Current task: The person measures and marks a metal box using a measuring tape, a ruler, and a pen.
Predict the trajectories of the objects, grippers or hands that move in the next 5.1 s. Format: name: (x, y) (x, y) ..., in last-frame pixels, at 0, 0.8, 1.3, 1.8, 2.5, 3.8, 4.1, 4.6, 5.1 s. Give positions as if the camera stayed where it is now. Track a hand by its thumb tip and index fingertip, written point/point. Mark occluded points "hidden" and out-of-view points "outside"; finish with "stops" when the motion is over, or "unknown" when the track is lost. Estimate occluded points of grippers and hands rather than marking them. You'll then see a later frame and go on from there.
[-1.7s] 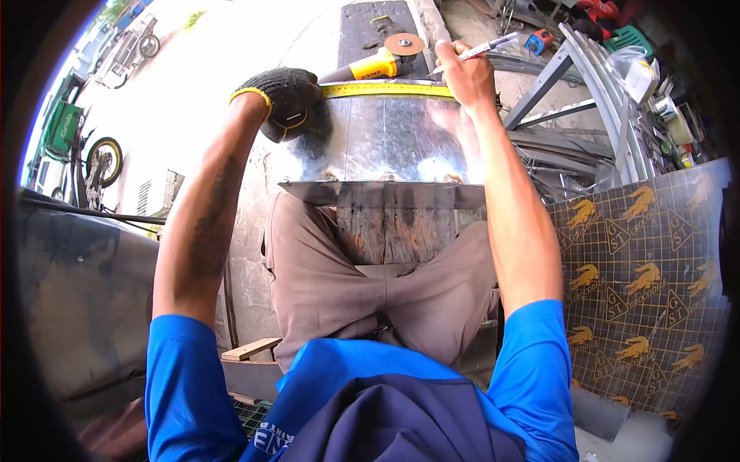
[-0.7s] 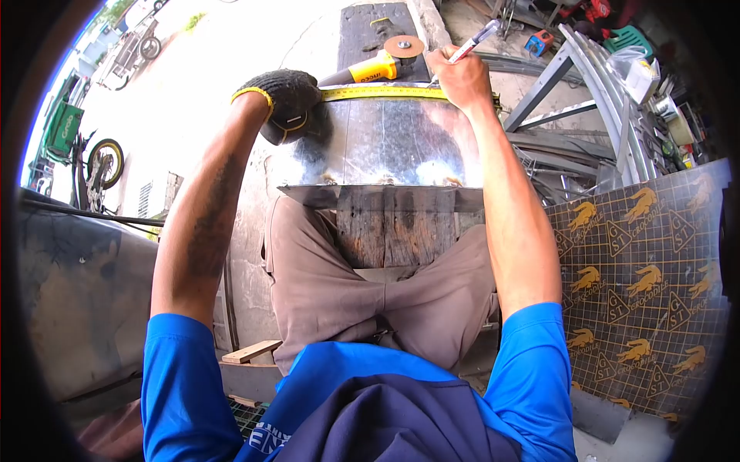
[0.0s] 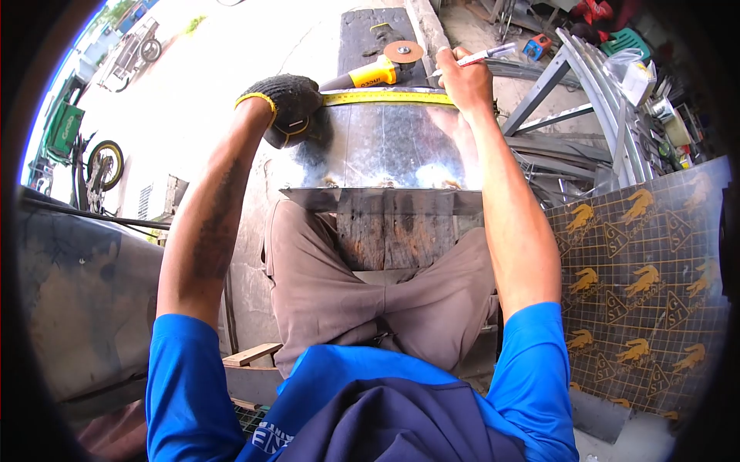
black and yellow tape measure: (294, 129) (317, 157) (397, 259) hidden hidden (375, 248) stops
white marker pen: (475, 58) (515, 291) (513, 288) (559, 241) (614, 153) (428, 301) (434, 302) stops
flat metal ruler: hidden hidden hidden hidden (622, 129) (423, 197) stops
left hand: (306, 113)/(306, 108) (351, 180)/(338, 122) (410, 258)/(404, 237) (415, 260)/(411, 243) (415, 266)/(409, 239) (409, 142)/(418, 117) (402, 147)/(416, 128) (409, 158)/(418, 117) (400, 151)/(415, 133)
right hand: (438, 50)/(441, 71) (528, 251)/(512, 237) (528, 249)/(503, 238) (579, 204)/(569, 196) (608, 145)/(612, 153) (412, 264)/(432, 269) (416, 264)/(435, 268) stops

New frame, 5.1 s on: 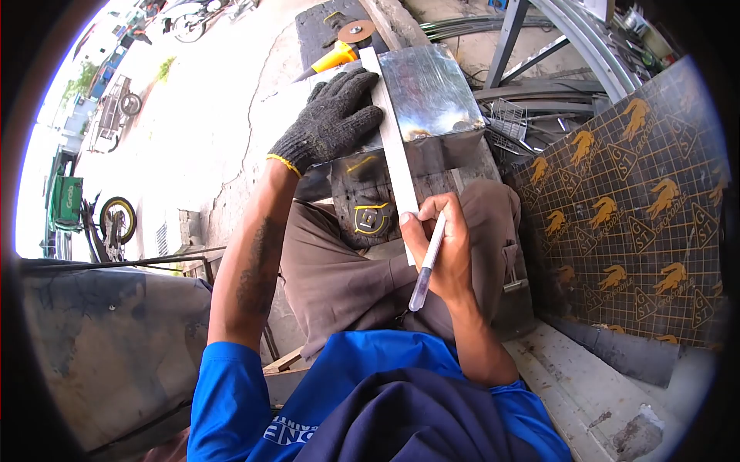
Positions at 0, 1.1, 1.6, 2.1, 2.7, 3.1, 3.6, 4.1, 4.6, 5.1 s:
white marker pen: (430, 258) (434, 258) (435, 258) (435, 258) (448, 249) (461, 91) (416, 42) (415, 44) (441, 85) (481, 170)
left hand: (365, 118)/(374, 97) (376, 114)/(373, 78) stops
right hand: (403, 219)/(422, 220) (405, 219)/(422, 217) (405, 220)/(421, 219) (406, 220)/(422, 217) (417, 206)/(429, 205) (409, 59)/(412, 64) (384, 39)/(392, 48) (385, 42)/(389, 54) (399, 83)/(408, 93) (429, 156)/(438, 161)

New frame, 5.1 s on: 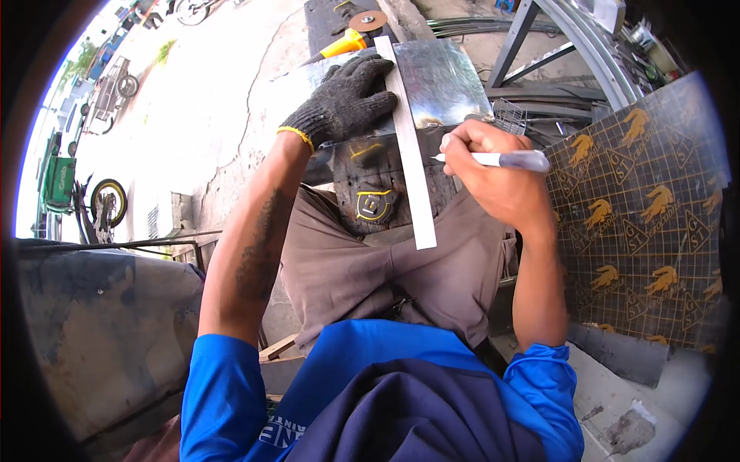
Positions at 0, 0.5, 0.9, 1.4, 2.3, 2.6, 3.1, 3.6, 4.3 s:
white marker pen: (494, 159) (459, 214) (518, 120) (495, 83) (499, 157) (510, 194) (414, 231) (424, 218) (432, 207)
flat metal ruler: (408, 140) (421, 121) (509, 46) (492, 32) (519, 87) (534, 97) (392, 140) stops
left hand: (390, 97)/(387, 62) (352, 77)/(345, 53) (285, 86)/(277, 77) (280, 80)/(280, 81) (277, 148)/(271, 138) (272, 151)/(273, 145) (337, 94)/(313, 61) (379, 121)/(381, 67) (380, 124)/(386, 68)
right hand: (446, 142)/(452, 148) (419, 193)/(446, 183) (494, 94)/(513, 86) (476, 66)/(491, 59) (484, 129)/(502, 132) (489, 157)/(512, 161) (387, 207)/(405, 204) (392, 193)/(407, 189) (399, 185)/(416, 178)

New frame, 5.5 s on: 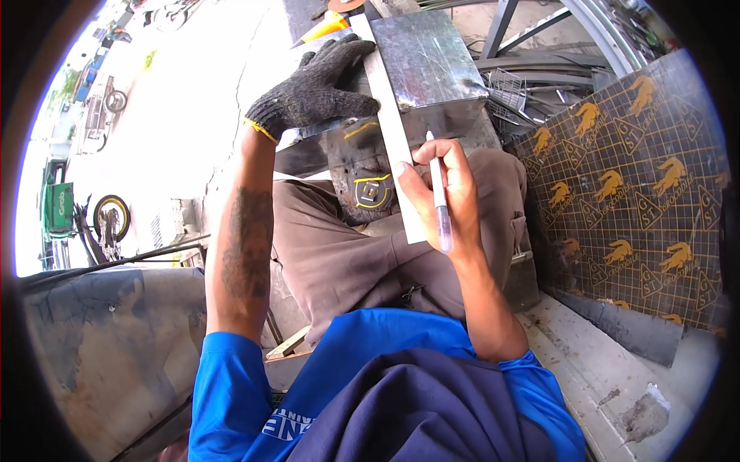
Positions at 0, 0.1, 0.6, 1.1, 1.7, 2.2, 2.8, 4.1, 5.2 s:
black and yellow tape measure: (371, 192) (371, 192) (371, 192) (371, 192) (371, 192) (371, 192) (371, 188) (384, 140) (278, 83)
white marker pen: (438, 194) (437, 193) (436, 194) (437, 194) (433, 196) (436, 187) (450, 173) (427, 208) (452, 9)
flat metal ruler: (391, 124) (390, 124) (388, 122) (389, 123) (386, 121) (369, 125) (324, 132) (333, 97) (333, 97)
right hand: (400, 170)/(417, 160) (400, 170)/(417, 161) (399, 170)/(415, 159) (398, 171)/(415, 159) (396, 173)/(417, 162) (404, 175)/(422, 153) (428, 157)/(427, 137) (379, 142)/(418, 114) (432, 8)/(459, 6)

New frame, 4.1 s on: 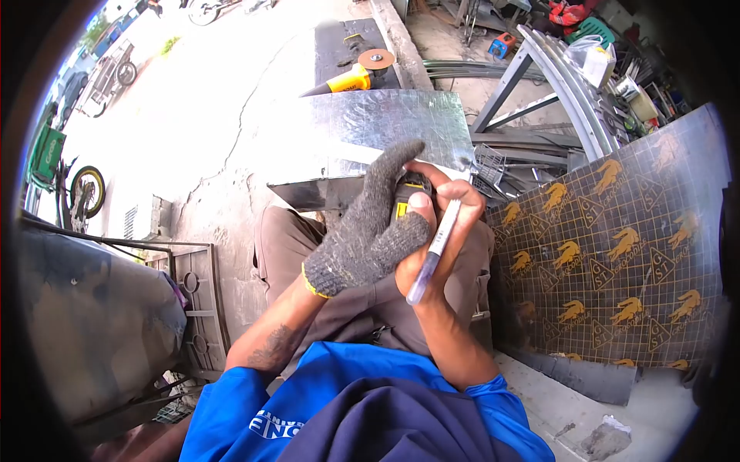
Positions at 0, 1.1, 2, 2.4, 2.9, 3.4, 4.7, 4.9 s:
black and yellow tape measure: (413, 196) (307, 119) (304, 118) (302, 118) (303, 118) (304, 117) (311, 152) (311, 158)
white marker pen: (437, 248) (463, 92) (436, 63) (431, 61) (432, 59) (436, 62) (434, 280) (411, 273)
flat metal ruler: (362, 155) (362, 155) (362, 155) (362, 155) (362, 155) (362, 155) (404, 180) (404, 169)
left hand: (425, 218)/(409, 148) (343, 96)/(311, 101) (339, 99)/(321, 111) (337, 100)/(324, 114) (337, 100)/(324, 113) (338, 100)/(323, 112) (342, 118)/(311, 115) (350, 126)/(333, 102)
right hand: (414, 197)/(441, 184) (449, 89)/(469, 90) (394, 60)/(406, 78) (400, 66)/(413, 80) (399, 67)/(413, 80) (400, 61)/(409, 78) (420, 248)/(440, 237) (402, 241)/(423, 231)

